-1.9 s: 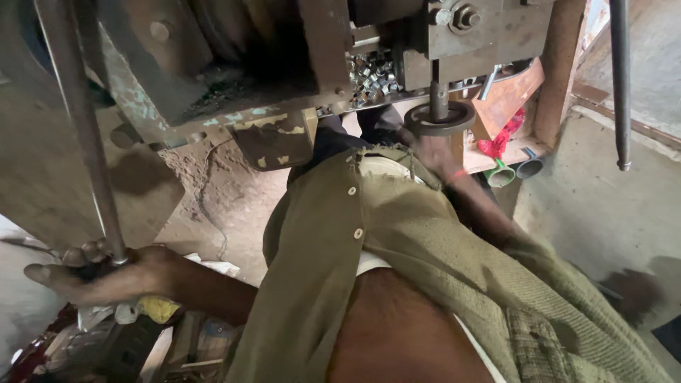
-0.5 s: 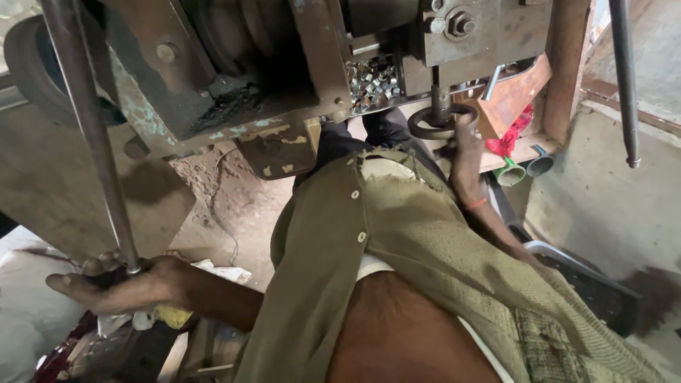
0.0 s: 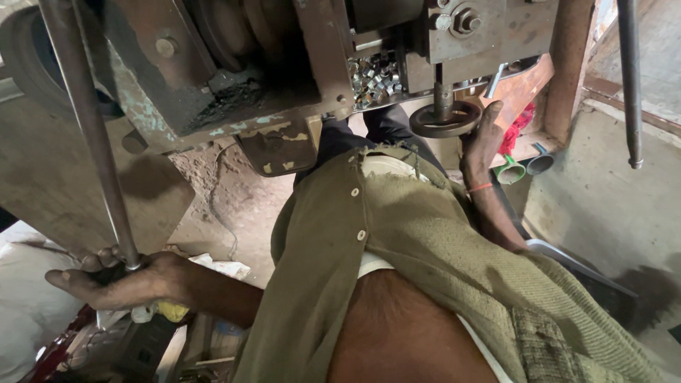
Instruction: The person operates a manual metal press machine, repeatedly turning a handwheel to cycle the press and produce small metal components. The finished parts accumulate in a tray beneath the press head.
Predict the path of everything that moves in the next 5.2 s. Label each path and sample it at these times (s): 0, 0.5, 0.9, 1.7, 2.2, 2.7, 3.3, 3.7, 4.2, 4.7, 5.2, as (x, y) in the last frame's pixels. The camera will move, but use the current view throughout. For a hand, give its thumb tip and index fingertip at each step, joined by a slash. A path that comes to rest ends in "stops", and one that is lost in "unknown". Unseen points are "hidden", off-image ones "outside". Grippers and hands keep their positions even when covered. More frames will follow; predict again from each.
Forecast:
left hand: (67, 283)/(45, 275) (66, 281)/(45, 275) (80, 286)/(67, 271) (61, 288)/(46, 273) (68, 288)/(46, 280) (70, 290)/(53, 276) (81, 289)/(64, 272) (65, 287)/(64, 269) (61, 286)/(52, 269) (60, 289)/(85, 276) (76, 284)/(58, 279)
right hand: (501, 103)/(462, 107) (412, 134)/(415, 123) (423, 143)/(422, 140) (423, 133)/(429, 121) (495, 106)/(460, 107) (455, 123)/(449, 118) (422, 142)/(419, 136) (422, 137)/(421, 120) (431, 130)/(427, 124) (496, 110)/(460, 118) (440, 127)/(434, 124)

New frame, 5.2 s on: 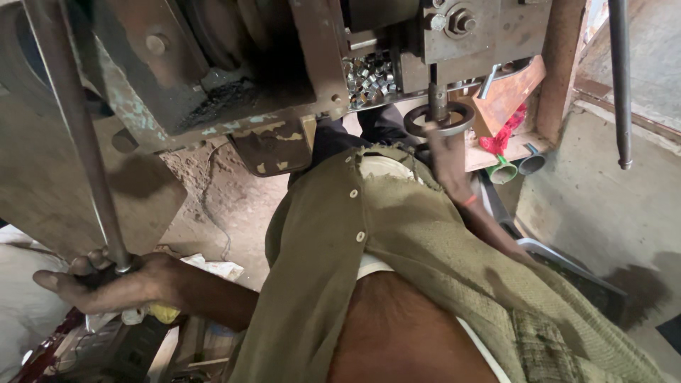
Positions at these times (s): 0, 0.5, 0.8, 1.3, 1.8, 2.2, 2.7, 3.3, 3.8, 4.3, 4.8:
left hand: (58, 284)/(39, 279) (48, 289)/(33, 272) (59, 299)/(39, 270) (41, 289)/(29, 273) (40, 290)/(32, 271) (44, 287)/(29, 276) (48, 289)/(30, 274) (41, 288)/(31, 273) (30, 292)/(30, 271) (39, 291)/(29, 274) (51, 294)/(30, 273)
right hand: (433, 126)/(426, 123) (418, 146)/(424, 146) (434, 126)/(428, 116) (424, 125)/(428, 113) (487, 105)/(449, 103) (480, 106)/(448, 119) (456, 128)/(447, 122) (407, 138)/(411, 133) (426, 121)/(414, 137) (489, 103)/(451, 108) (397, 131)/(403, 122)

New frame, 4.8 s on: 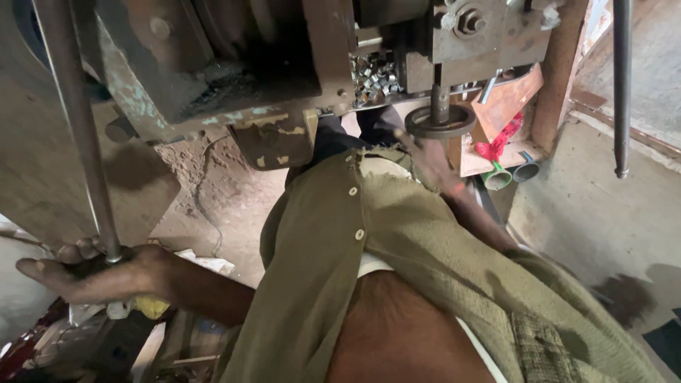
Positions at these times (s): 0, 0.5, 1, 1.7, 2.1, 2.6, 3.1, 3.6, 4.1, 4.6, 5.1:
left hand: (45, 283)/(23, 260) (54, 281)/(27, 262) (34, 272)/(17, 254) (44, 279)/(22, 263) (51, 288)/(26, 265) (46, 283)/(28, 264) (47, 278)/(28, 260) (39, 273)/(16, 261) (46, 278)/(16, 267) (31, 279)/(16, 263) (53, 281)/(32, 255)
right hand: (400, 133)/(406, 123) (418, 135)/(417, 130) (440, 133)/(439, 125) (490, 110)/(453, 111) (453, 121)/(435, 136) (440, 139)/(437, 135) (415, 137)/(418, 134) (426, 126)/(420, 132) (495, 105)/(453, 107) (405, 127)/(405, 117) (425, 119)/(423, 110)

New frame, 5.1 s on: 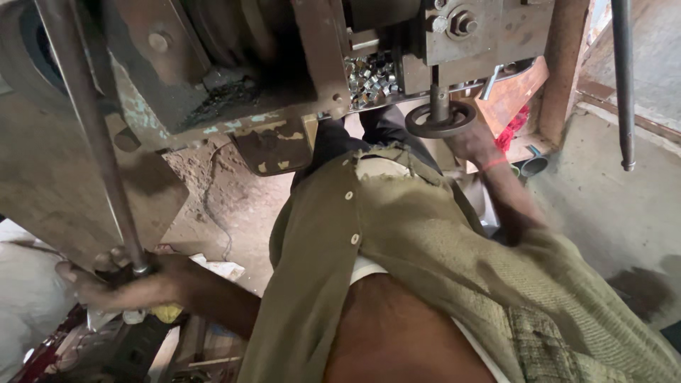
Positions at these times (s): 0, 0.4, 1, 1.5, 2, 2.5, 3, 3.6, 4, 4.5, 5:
left hand: (74, 292)/(55, 267) (54, 280)/(46, 264) (58, 284)/(37, 270) (53, 281)/(41, 264) (56, 281)/(42, 267) (57, 287)/(41, 273) (56, 287)/(36, 275) (59, 286)/(40, 274) (61, 279)/(37, 269) (102, 255)/(62, 279) (73, 276)/(32, 276)
right hand: (431, 124)/(428, 115) (438, 135)/(436, 119) (492, 113)/(458, 109) (480, 117)/(455, 121) (462, 138)/(454, 140) (421, 134)/(420, 130) (413, 141)/(416, 130) (498, 105)/(461, 111) (408, 136)/(412, 129) (431, 140)/(425, 131) (451, 130)/(444, 117)

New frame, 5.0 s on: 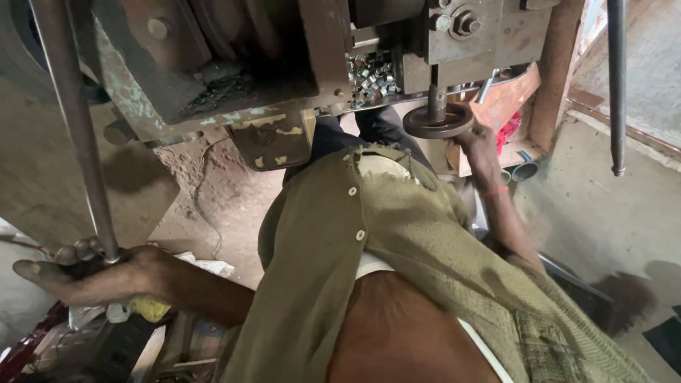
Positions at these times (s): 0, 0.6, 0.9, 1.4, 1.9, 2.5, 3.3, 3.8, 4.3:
long steel lever: (79, 130) (76, 124) (71, 129) (76, 128) (87, 125) (75, 125) (77, 129) (71, 123) (57, 163)
left hand: (50, 269)/(4, 268) (34, 278)/(11, 262) (46, 283)/(22, 267) (46, 278)/(22, 266) (43, 271)/(25, 256) (24, 278)/(13, 258) (39, 277)/(14, 263) (28, 270)/(18, 255) (108, 256)/(29, 263)
right hand: (445, 128)/(438, 115) (491, 112)/(454, 110) (493, 112)/(455, 117) (456, 129)/(455, 114) (427, 127)/(422, 121) (424, 127)/(423, 121) (492, 107)/(452, 110) (423, 129)/(422, 129) (413, 148)/(410, 144)

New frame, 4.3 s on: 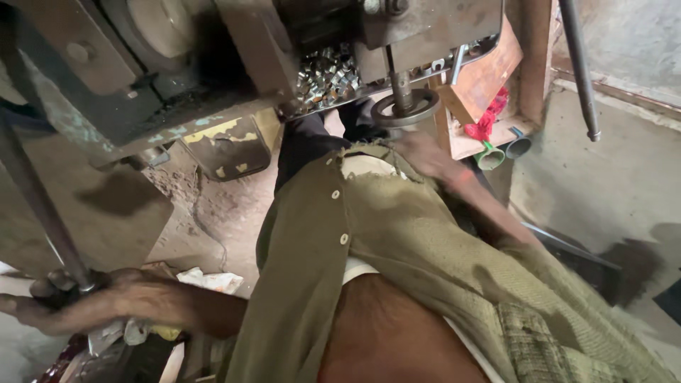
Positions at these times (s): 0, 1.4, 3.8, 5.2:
round metal handwheel: (405, 107) (384, 117) (336, 98) (336, 98)
long steel lever: (37, 202) (111, 188) hidden outside
left hand: (98, 287)/(22, 302) (92, 264)/(79, 252) (44, 188)/outside (106, 213)/(85, 198)
right hand: (396, 142)/(394, 139) (379, 110)/(384, 110) (398, 197)/(399, 191) outside

